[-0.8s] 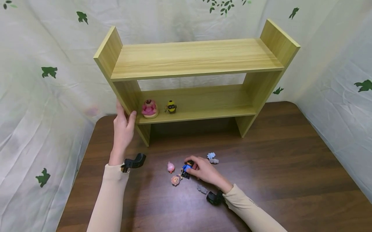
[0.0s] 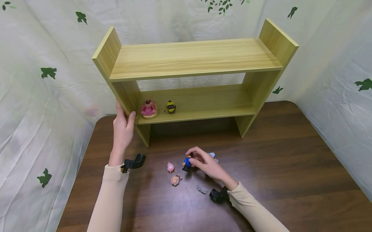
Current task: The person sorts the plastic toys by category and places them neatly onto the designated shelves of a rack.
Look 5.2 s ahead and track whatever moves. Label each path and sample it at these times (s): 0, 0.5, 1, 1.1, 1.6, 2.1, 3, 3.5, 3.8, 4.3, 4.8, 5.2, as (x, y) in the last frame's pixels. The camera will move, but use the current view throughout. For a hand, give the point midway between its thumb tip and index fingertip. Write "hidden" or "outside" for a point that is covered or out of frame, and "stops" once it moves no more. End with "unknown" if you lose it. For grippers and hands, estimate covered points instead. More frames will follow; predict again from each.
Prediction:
toy man in blue shirt and black hat: (188, 162) (192, 156) (194, 153) (194, 154) (195, 151) (195, 144) (193, 121) (193, 110) (193, 104) stops
right hand: (183, 157) (187, 153) (189, 148) (189, 147) (191, 144) (189, 137) (189, 116) (188, 105) (188, 99) stops

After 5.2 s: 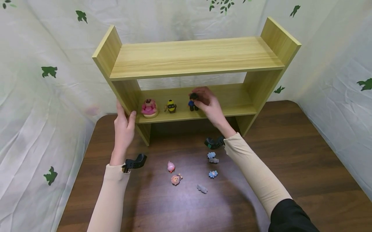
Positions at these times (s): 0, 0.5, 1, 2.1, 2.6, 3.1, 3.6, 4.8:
right hand: (188, 96) (192, 96) (193, 97) (205, 99) (208, 114) (200, 136) (192, 154) (202, 171)

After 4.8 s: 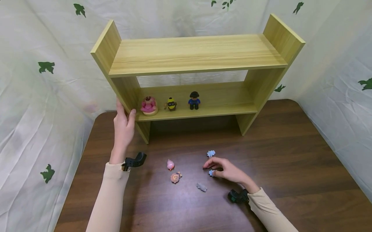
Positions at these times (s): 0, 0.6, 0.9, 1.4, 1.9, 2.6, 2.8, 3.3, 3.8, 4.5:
small light blue figurine: (212, 173) (212, 173) (214, 170) (216, 161) (220, 146) (223, 123) (223, 119) (223, 111) (221, 106) (223, 101)
right hand: (202, 170) (204, 171) (205, 168) (209, 158) (213, 145) (218, 121) (218, 117) (218, 108) (217, 102) (218, 98)

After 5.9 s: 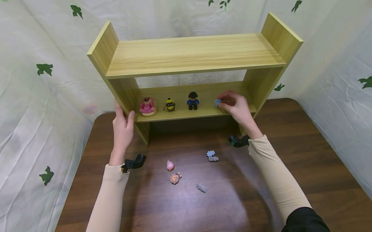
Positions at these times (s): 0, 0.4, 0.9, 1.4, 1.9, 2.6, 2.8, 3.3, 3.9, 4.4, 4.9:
right hand: (212, 101) (213, 101) (217, 97) (222, 95) (223, 104) (215, 129) (212, 139) (205, 155) (201, 167) (196, 183) (195, 188)

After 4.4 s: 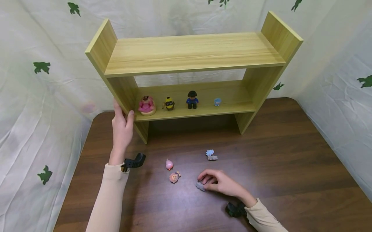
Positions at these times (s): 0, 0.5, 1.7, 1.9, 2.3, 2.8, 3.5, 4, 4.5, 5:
small gray animal toy: (200, 186) (201, 187) (209, 159) (211, 152) (220, 136) (228, 125) (235, 111) (238, 104) (238, 100) (236, 100)
right hand: (196, 182) (194, 187) (203, 158) (208, 150) (216, 135) (222, 122) (230, 107) (233, 100) (232, 97) (231, 97)

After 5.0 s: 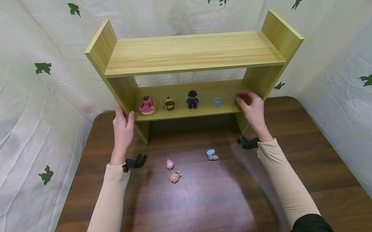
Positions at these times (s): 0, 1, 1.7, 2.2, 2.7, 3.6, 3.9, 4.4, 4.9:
right hand: (231, 97) (231, 97) (232, 98) (232, 97) (232, 99) (232, 105) (232, 102) (232, 97) (232, 97)

